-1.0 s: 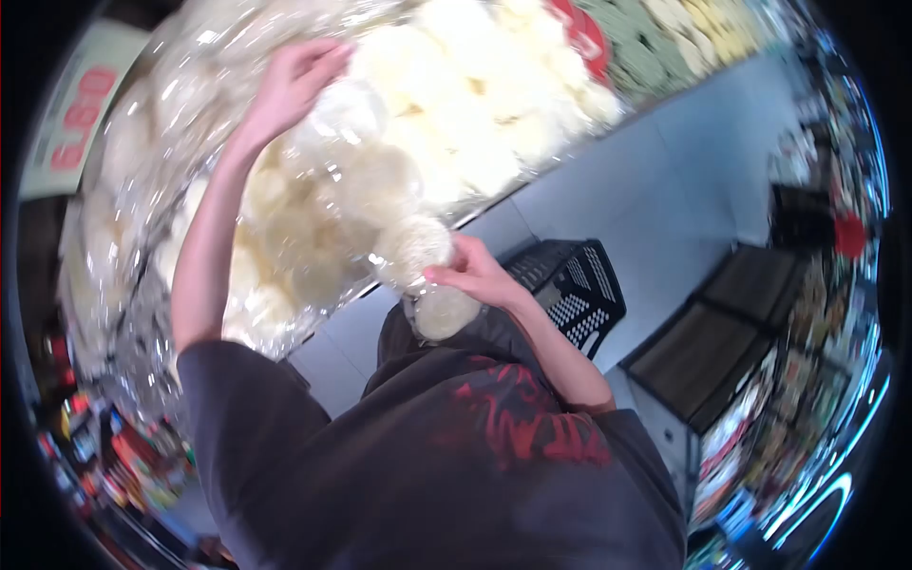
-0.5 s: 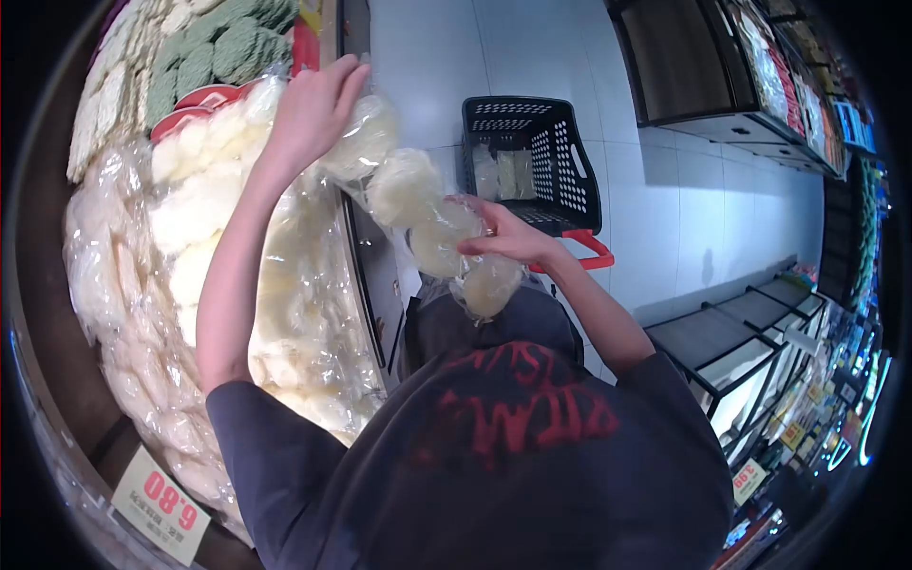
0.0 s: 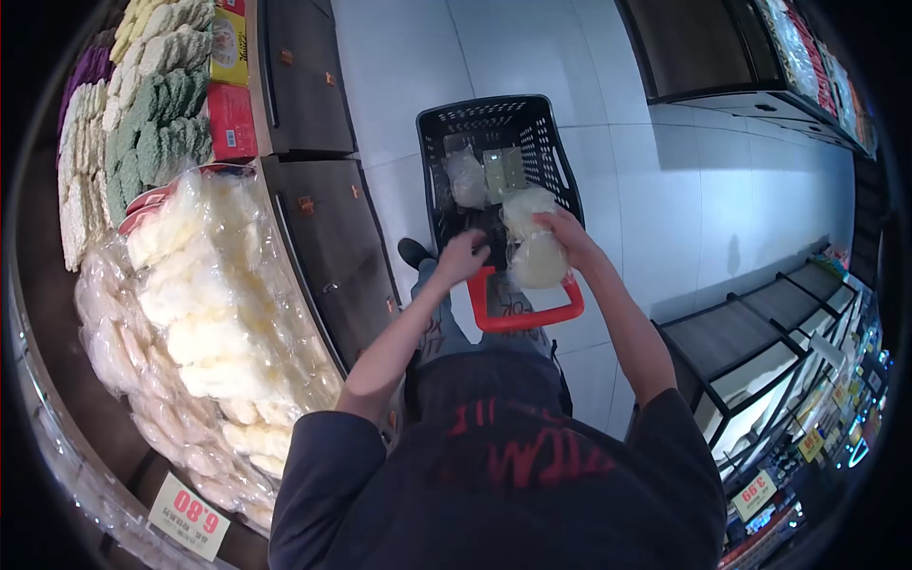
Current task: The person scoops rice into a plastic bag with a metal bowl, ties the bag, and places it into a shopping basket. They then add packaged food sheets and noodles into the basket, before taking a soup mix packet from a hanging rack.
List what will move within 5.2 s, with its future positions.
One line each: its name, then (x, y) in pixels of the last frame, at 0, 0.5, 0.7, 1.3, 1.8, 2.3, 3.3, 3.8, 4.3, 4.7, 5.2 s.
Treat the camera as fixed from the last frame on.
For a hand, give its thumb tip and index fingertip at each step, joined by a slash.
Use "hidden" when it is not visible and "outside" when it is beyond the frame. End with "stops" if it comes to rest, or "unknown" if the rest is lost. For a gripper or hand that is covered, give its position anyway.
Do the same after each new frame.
clear bag of pale noodle nests: (534, 239) (507, 175) (496, 161) (502, 164) (741, 190) stops
black shopping basket with red handle: (496, 192) (496, 193) (494, 187) (489, 190) (524, 152) (583, 140) (687, 171) (744, 185) (772, 200) (794, 206) (804, 199)
left hand: (486, 248)/(483, 234) (533, 312)/(520, 316) (529, 312)/(519, 314) (517, 331)/(509, 333) (494, 260)/(474, 263) (533, 168)/(519, 150) (701, 170)/(687, 151) (766, 191)/(756, 178) (798, 215)/(789, 205) (821, 218)/(820, 217) unknown
right hand: (532, 219)/(526, 209) (501, 178)/(510, 167) (497, 170)/(502, 153) (506, 190)/(516, 185) (504, 239)/(496, 241) (503, 175)/(518, 183) (685, 170)/(678, 180) (754, 189)/(750, 199) (787, 218)/(784, 224) (810, 229)/(807, 232) (823, 229)/(821, 231)

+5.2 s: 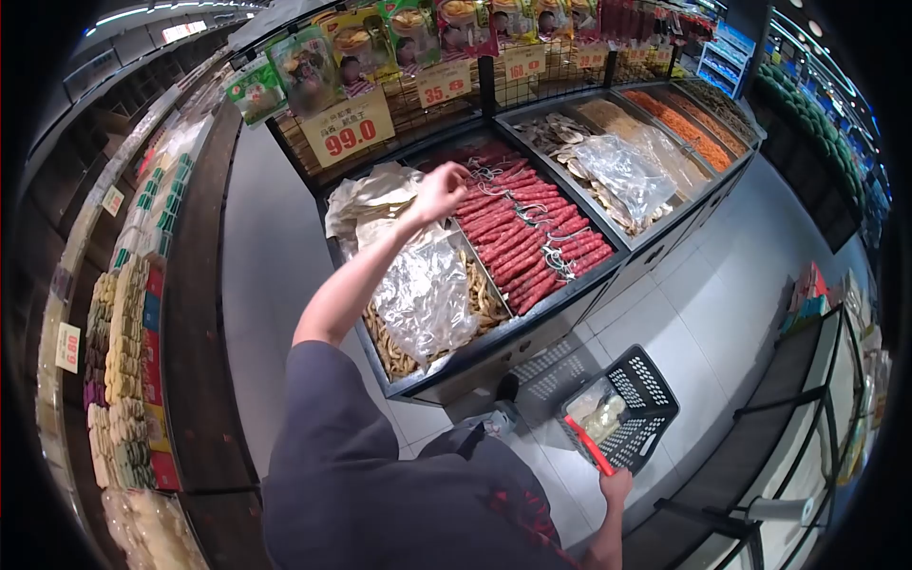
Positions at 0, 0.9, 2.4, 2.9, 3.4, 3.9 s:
black shopping basket with red handle: (621, 412) (628, 381) (640, 376) stops
green soup mix packet: (410, 36) (417, 30) (574, 208) stops
left hand: (463, 189)/(465, 175) (430, 41)/(420, 41) (599, 237)/(596, 251) stops
right hand: (606, 472)/(608, 473) (617, 453)/(627, 440) (635, 452)/(638, 453) stops

